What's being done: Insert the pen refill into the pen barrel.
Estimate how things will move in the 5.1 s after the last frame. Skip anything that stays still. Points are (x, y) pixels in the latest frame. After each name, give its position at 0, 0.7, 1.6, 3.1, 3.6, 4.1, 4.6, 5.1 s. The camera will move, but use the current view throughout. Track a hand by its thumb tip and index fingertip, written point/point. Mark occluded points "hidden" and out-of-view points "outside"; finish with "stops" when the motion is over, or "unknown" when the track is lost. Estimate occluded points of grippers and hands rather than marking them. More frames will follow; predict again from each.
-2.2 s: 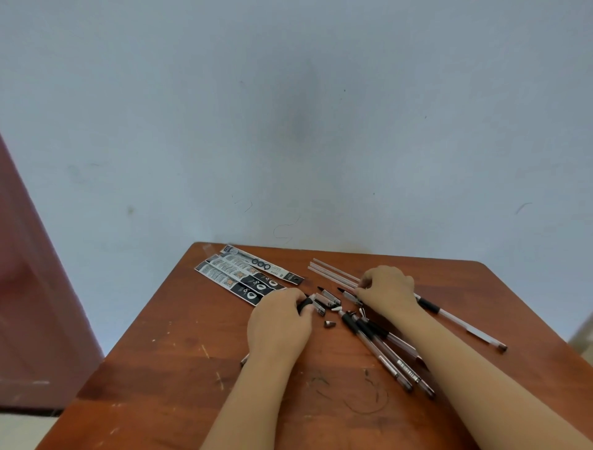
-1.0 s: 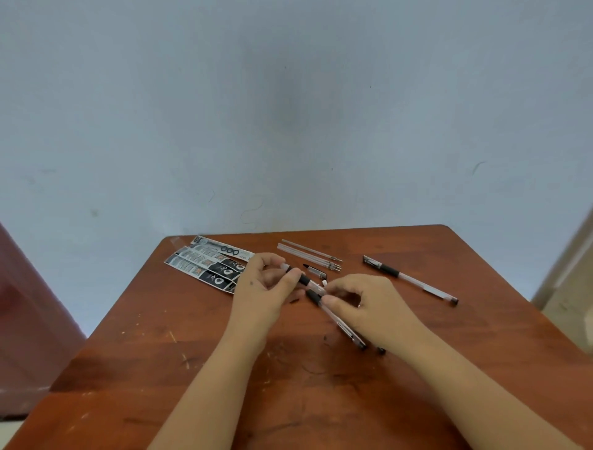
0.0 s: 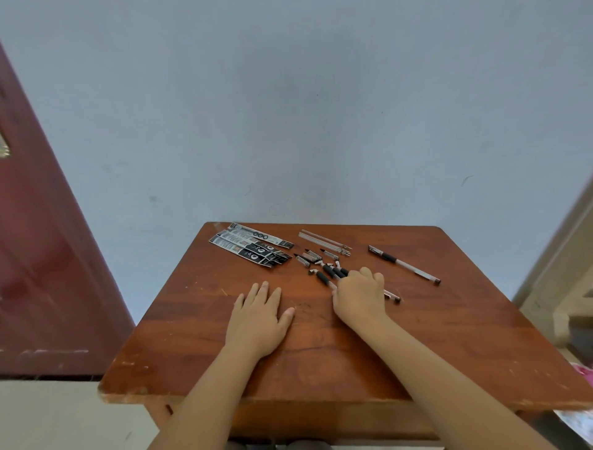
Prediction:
clear gel pen with black grip: (404, 264) (405, 263) (326, 288) (276, 278) (276, 278) (286, 279) (298, 281) (294, 283)
clear pen cap with black clip: (375, 251) (375, 250) (285, 263) (354, 256) (334, 252) stops
silver pen tip cone: hidden hidden hidden (306, 267) (310, 268) (318, 269) (332, 281) (329, 280)
left hand: (293, 302)/(279, 278) (317, 290)/(302, 270) (293, 268)/(311, 269) (301, 262)/(302, 255) (301, 264)/(303, 258) (306, 276)/(309, 276) (323, 276)/(320, 279) (317, 285)/(316, 284)
right hand: (336, 282)/(339, 285) (399, 258)/(402, 253) (333, 299)/(327, 291) (357, 254)/(355, 253) (337, 250)/(338, 249) (332, 248)/(329, 252) (324, 271)/(335, 289) (324, 270)/(317, 269)

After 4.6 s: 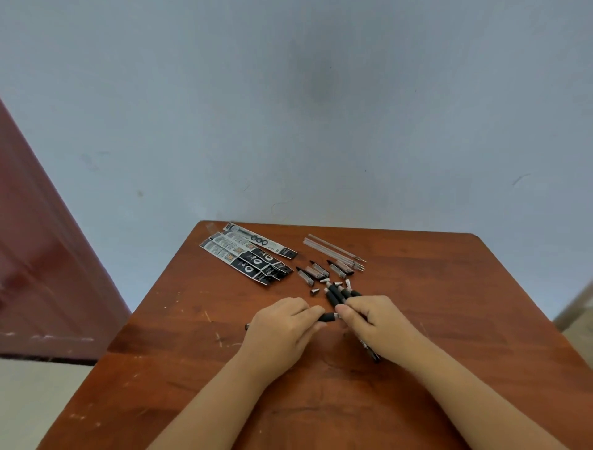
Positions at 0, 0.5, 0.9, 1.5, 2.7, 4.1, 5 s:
clear gel pen with black grip: (292, 322) (288, 320) (287, 316) (285, 315) (258, 282) (338, 318) (275, 296)
empty clear pen refill: hidden hidden hidden (330, 309) (292, 258) (392, 313) (349, 244)
silver pen tip cone: (339, 316) (335, 314) (335, 314) (347, 304) (364, 281) stops
left hand: (327, 311)/(325, 310) (319, 320)/(319, 315) (317, 317)/(317, 310) (314, 314)/(313, 309) (276, 276)/(276, 261) (385, 317)/(396, 300) (306, 276)/(306, 262)
right hand: (329, 301)/(342, 328) (328, 307)/(321, 298) (329, 306)/(323, 295) (344, 305)/(338, 295) (359, 289)/(357, 289) (394, 311)/(382, 302) (377, 250)/(374, 249)

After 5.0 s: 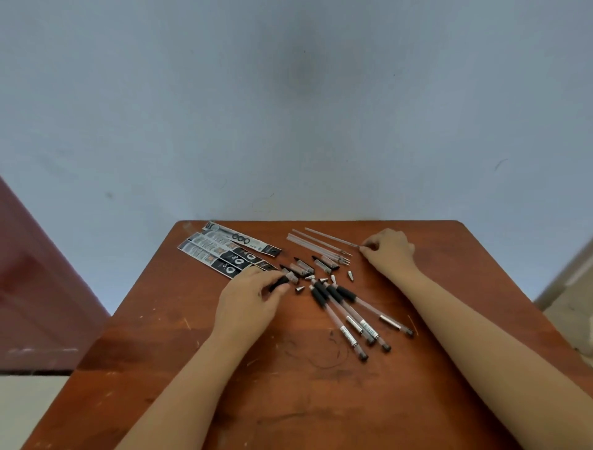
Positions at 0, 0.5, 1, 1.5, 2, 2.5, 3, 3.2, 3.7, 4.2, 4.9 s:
clear gel pen with black grip: (258, 296) (337, 296) (399, 293) (389, 306) stops
black and white refill packet: (241, 239) (241, 239) (241, 239) (241, 239) (241, 239) (235, 236) (234, 238) (234, 265) (287, 280) (275, 314) (274, 309)
left hand: (287, 275)/(288, 260) (322, 268)/(319, 258) (333, 317)/(321, 277) (321, 343)/(310, 301) (254, 320)/(245, 284) (214, 305)/(208, 276) (209, 273)/(199, 249) (229, 247)/(214, 243) (288, 268)/(305, 256) (313, 296)/(310, 266) (308, 303)/(312, 293)
right hand: (361, 242)/(359, 241) (352, 281)/(341, 273) (397, 291)/(389, 280) (382, 295)/(382, 295) (295, 267)/(299, 264) (256, 240)/(259, 228) (259, 246)/(260, 246) (265, 288)/(265, 283) (325, 266)/(329, 235) (353, 276)/(338, 279) (328, 294)/(323, 292)

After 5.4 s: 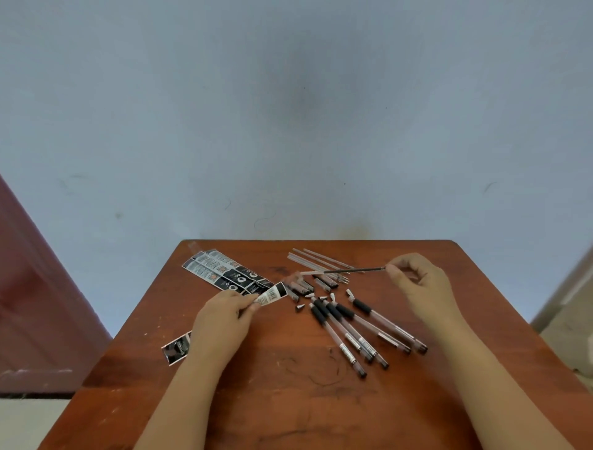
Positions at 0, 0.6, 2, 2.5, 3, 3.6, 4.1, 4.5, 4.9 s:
clear pen barrel with black grip: (337, 341) (337, 341) (337, 341) (337, 341) (331, 335) (353, 313) (349, 326) (349, 324) (337, 324)
black and white refill packet: (225, 324) (175, 372) (161, 379) (164, 385) stops
black ink pen refill: (345, 271) (317, 294) (199, 347) (179, 349) (245, 333) (272, 292) (255, 293) (257, 294) (288, 304)
left hand: (258, 294)/(261, 282) (216, 323)/(216, 316) (203, 347)/(216, 344) (188, 348)/(205, 336) (256, 317)/(262, 306) (259, 281)/(264, 279) (235, 279)/(239, 283) (242, 282)/(246, 283) (289, 304)/(298, 304)
right hand: (385, 264)/(384, 268) (352, 282)/(354, 291) (251, 313)/(247, 303) (229, 306)/(230, 293) (314, 317)/(318, 308) (336, 305)/(325, 297) (331, 315)/(320, 308) (331, 316)/(320, 310) (321, 327)/(312, 323)

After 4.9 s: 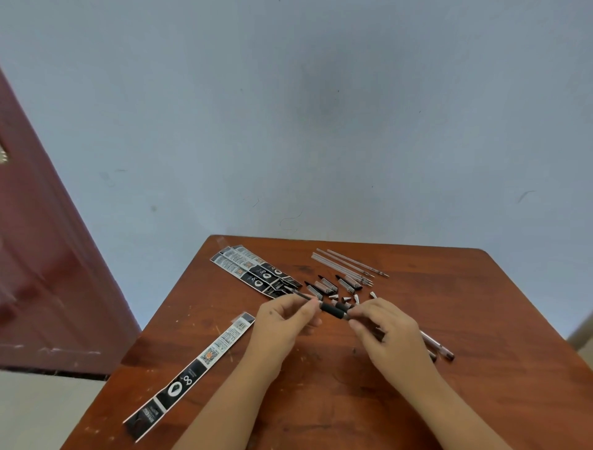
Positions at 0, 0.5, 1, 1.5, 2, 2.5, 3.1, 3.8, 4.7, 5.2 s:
clear pen barrel with black grip: (363, 324) (265, 320) (250, 316) (272, 323) (281, 328) (284, 327) stops
black ink pen refill: (315, 302) (272, 295) (289, 289) (315, 303) (323, 311) hidden hidden hidden hidden hidden
silver pen tip cone: (322, 307) (322, 307) (322, 307) (333, 297) (336, 306) (332, 312) (332, 315) (338, 316) (338, 316) (333, 319)
left hand: (316, 301)/(325, 302) (271, 273)/(287, 279) (289, 283)/(297, 278) (307, 301)/(310, 290) (315, 309)/(320, 304) (320, 312)/(325, 304) (321, 320)/(330, 307) (323, 319)/(332, 306) (322, 321)/(331, 309) (324, 321)/(334, 310)
right hand: (347, 326)/(338, 321) (338, 302)/(330, 291) (315, 302)/(310, 292) (340, 304)/(334, 298) (337, 306)/(329, 300) (333, 311)/(324, 307) (329, 309)/(326, 311) (332, 320)/(326, 310) (330, 318)/(322, 311) (326, 311)/(323, 312)

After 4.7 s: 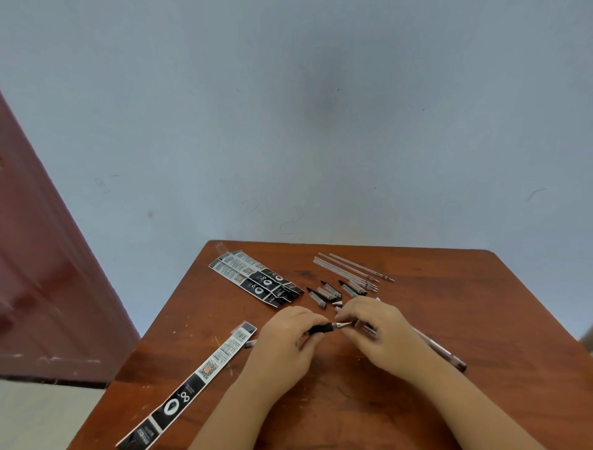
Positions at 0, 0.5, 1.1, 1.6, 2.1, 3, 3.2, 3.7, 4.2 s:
clear pen barrel with black grip: (292, 335) (290, 337) (259, 326) (256, 326) (276, 328) (286, 330) (288, 335) (287, 338) (293, 341)
silver pen tip cone: (343, 325) (338, 329) (295, 296) (298, 296) (325, 311) (334, 323) (337, 329) hidden hidden
clear pen cap with black clip: (317, 298) (317, 298) (318, 298) (318, 289) (351, 305) (350, 322) (347, 329) (346, 336) (348, 334)
left hand: (326, 332)/(335, 318) (328, 332)/(338, 319) (277, 296)/(282, 282) (279, 297)/(286, 282) (304, 324)/(311, 312) (321, 326)/(319, 328) (325, 331)/(324, 330) (326, 336)/(324, 335) (328, 335)/(327, 334)
right hand: (334, 328)/(326, 320) (330, 320)/(327, 321) (310, 289)/(318, 282) (319, 282)/(318, 278) (353, 313)/(348, 302) (339, 328)/(331, 318) (339, 334)/(330, 325) (334, 340)/(329, 337) (335, 333)/(331, 328)

